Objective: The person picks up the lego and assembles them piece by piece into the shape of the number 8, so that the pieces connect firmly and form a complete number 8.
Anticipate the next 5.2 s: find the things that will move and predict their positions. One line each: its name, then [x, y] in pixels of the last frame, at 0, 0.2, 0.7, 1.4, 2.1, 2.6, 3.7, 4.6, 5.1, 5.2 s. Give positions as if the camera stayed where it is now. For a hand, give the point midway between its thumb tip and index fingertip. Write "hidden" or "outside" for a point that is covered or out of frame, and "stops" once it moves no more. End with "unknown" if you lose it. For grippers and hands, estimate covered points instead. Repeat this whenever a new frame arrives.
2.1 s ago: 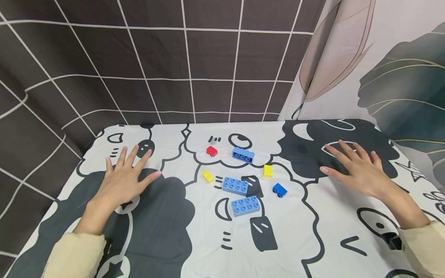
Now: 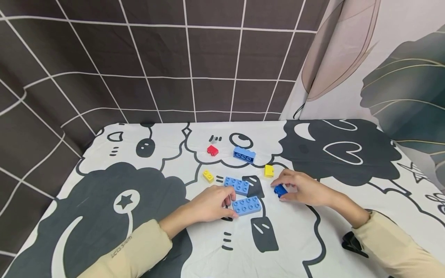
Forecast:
small dark blue brick: [280, 191] [281, 192] [263, 192] [256, 198] stops
small yellow brick: [208, 176] [208, 176] [208, 176] [208, 176] [208, 176] [207, 175] [228, 187] [236, 198] stops
left hand: [239, 210] [239, 210] [238, 205] [237, 205] [237, 204] [219, 176] [232, 190] [241, 200] stops
right hand: [280, 195] [281, 197] [268, 196] [259, 200] stops

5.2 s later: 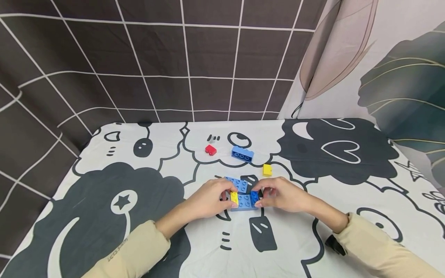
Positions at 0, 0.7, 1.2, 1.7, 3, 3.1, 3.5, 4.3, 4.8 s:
light blue 2x4 brick: [238, 185] [238, 185] [238, 185] [235, 185] [246, 193] stops
left hand: [240, 200] [239, 200] [230, 180] [229, 184] [237, 196] [237, 197] [237, 198] stops

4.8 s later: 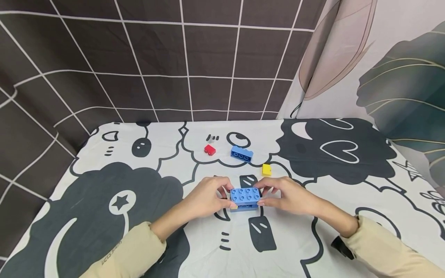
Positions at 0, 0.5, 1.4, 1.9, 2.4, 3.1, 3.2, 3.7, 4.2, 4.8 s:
small yellow brick: [266, 169] [266, 169] [267, 169] [267, 170] [268, 173] [259, 190] stops
right hand: [259, 198] [261, 190] [272, 172] [272, 173] [274, 175] [261, 191] [260, 192] [259, 194] stops

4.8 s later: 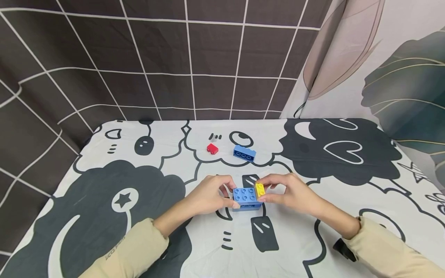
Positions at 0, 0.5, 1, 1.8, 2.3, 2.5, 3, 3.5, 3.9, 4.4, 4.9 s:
small red brick: [212, 149] [212, 149] [212, 149] [212, 148] [212, 148] [212, 148] [214, 152] [222, 169] [231, 181] [235, 189] [237, 190]
left hand: [239, 200] [240, 200] [223, 172] [215, 145] [215, 148] [214, 149] [218, 151] [224, 169] [235, 182] [241, 192] [243, 195]

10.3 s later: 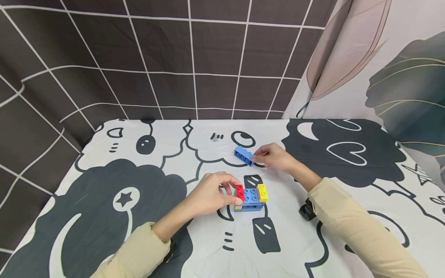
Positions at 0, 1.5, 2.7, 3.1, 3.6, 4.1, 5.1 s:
light blue 2x4 brick: [243, 155] [245, 169] [255, 166] [260, 173] [255, 186] stops
right hand: [256, 159] [255, 167] [267, 165] [273, 174] [269, 186] [268, 187] [267, 189]

